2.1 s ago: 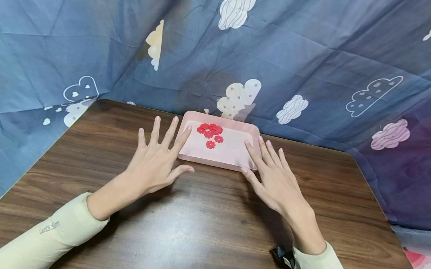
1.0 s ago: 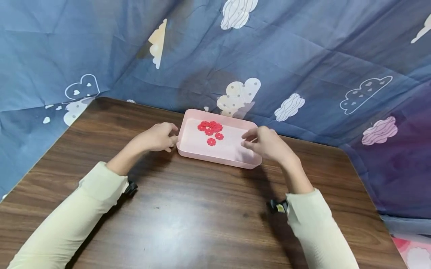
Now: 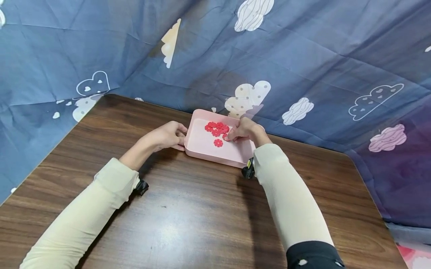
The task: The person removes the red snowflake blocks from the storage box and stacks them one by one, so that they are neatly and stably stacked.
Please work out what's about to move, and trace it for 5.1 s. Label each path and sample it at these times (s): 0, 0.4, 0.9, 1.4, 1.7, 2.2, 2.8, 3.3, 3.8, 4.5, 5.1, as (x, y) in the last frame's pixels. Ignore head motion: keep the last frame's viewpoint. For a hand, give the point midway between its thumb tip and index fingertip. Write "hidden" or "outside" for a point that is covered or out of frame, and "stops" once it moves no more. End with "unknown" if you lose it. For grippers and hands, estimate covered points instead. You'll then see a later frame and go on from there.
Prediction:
red snowflake block: (226, 137) (228, 138) (240, 135) (269, 133) (281, 148) (281, 152) stops
red snowflake block: (218, 143) (218, 143) (218, 143) (218, 143) (218, 143) (218, 143) (218, 143) (219, 143) (220, 142) (231, 136) (265, 133)
right hand: (236, 138) (238, 136) (251, 134) (278, 135) (290, 149) (289, 152) (258, 132) (228, 139) (226, 142) (240, 135) (275, 134)

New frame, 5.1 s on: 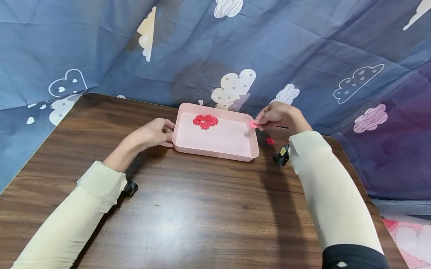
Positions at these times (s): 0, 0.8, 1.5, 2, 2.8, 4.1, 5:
red snowflake block: (253, 124) (270, 140) stops
red snowflake block: (213, 122) (213, 122) (213, 122) (213, 122) (213, 122) (213, 122) (234, 120)
right hand: (262, 124) (279, 141) (278, 139) (270, 127) (227, 119) (223, 122) (243, 118)

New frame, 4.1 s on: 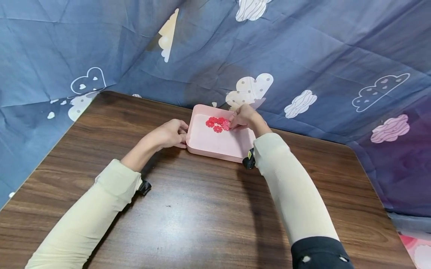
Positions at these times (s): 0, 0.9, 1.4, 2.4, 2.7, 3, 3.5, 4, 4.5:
red snowflake block: (226, 125) (248, 124) (269, 125) (285, 144) stops
right hand: (236, 125) (257, 122) (276, 125) (295, 145) (294, 146) (293, 146) (292, 137) (271, 125) (246, 124)

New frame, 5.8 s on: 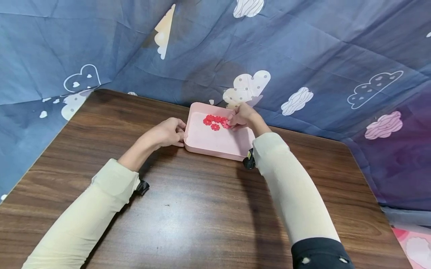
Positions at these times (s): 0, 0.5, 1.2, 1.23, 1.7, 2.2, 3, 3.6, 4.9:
red snowflake block: (226, 123) (241, 121) (266, 123) (267, 124) (281, 135) (281, 142) stops
right hand: (236, 123) (249, 121) (274, 123) (275, 123) (291, 134) (292, 142) (290, 139) (269, 123) (220, 125)

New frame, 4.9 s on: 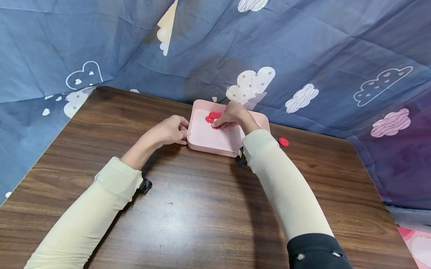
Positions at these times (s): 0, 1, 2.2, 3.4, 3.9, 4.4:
red snowflake block: (216, 126) (227, 123) (271, 123) (284, 141) stops
right hand: (223, 123) (235, 121) (279, 122) (296, 141) (292, 133) (271, 122)

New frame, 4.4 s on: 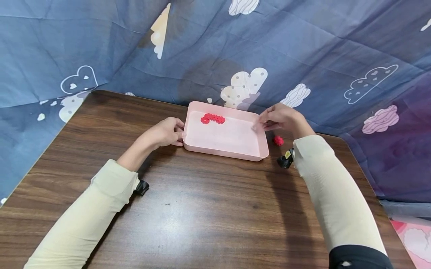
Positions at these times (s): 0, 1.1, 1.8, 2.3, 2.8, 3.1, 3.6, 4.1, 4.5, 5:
red snowflake block: (221, 120) (217, 123) (220, 123) (223, 122) (234, 119) (243, 118) (266, 121) (280, 135) (279, 138) (278, 140)
right hand: (265, 121) (229, 125) (230, 124) (233, 120) (243, 118) (253, 117) (275, 121) (291, 134) stops

